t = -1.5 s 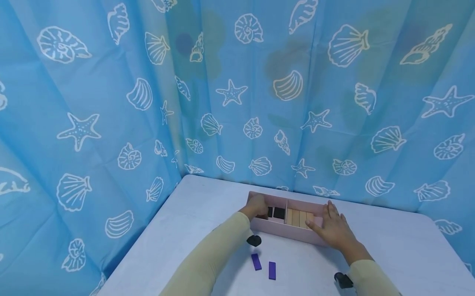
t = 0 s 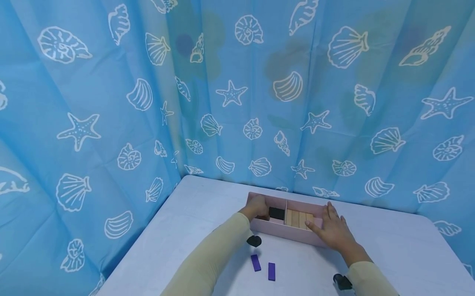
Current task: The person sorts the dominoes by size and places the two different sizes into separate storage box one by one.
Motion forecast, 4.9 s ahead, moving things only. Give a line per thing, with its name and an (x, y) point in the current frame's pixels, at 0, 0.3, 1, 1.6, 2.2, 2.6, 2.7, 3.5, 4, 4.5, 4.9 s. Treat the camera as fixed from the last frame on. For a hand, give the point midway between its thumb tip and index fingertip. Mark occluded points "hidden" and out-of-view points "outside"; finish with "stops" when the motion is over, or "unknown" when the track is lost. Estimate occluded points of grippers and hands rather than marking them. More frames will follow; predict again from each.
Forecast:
purple domino: (255, 262) (255, 262) (255, 262) (255, 262) (255, 262) (255, 262) (255, 262) (256, 261) (258, 262) (260, 249) (257, 223)
left hand: (271, 212) (271, 213) (272, 209) (266, 207) (254, 238) (255, 255) (255, 256) (257, 258) (261, 257) (263, 245) (261, 218)

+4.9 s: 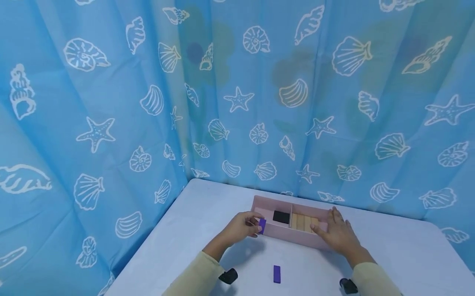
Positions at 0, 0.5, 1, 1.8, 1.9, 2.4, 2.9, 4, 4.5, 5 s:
purple domino: (262, 226) (265, 215) (265, 207) (272, 204) (272, 204) (276, 207) (273, 212) stops
left hand: (266, 220) (268, 208) (269, 201) (275, 198) (275, 198) (277, 203) (274, 207) (271, 210) stops

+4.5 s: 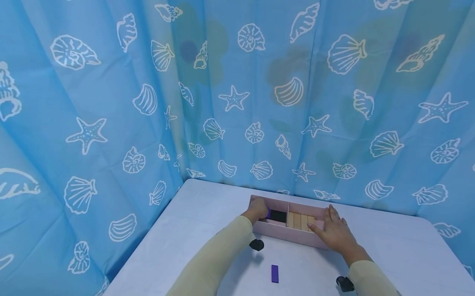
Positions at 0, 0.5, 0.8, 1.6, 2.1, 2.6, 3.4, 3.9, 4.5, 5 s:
purple domino: (275, 274) (275, 274) (275, 274) (275, 274) (275, 274) (275, 274) (275, 271) (276, 271) (273, 266) (260, 222)
left hand: (268, 210) (267, 210) (267, 208) (275, 207) (277, 218) (278, 245) (280, 265) (281, 268) (276, 256) (264, 217)

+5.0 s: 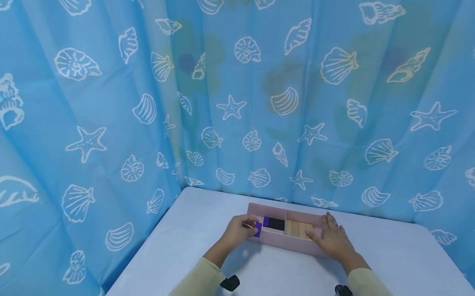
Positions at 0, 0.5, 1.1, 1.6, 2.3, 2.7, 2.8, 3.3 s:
purple domino: (258, 229) (258, 216) (263, 212) (263, 216) hidden hidden hidden hidden
left hand: (261, 224) (261, 209) (265, 206) (263, 210) (264, 212) (264, 216) (264, 217) unknown

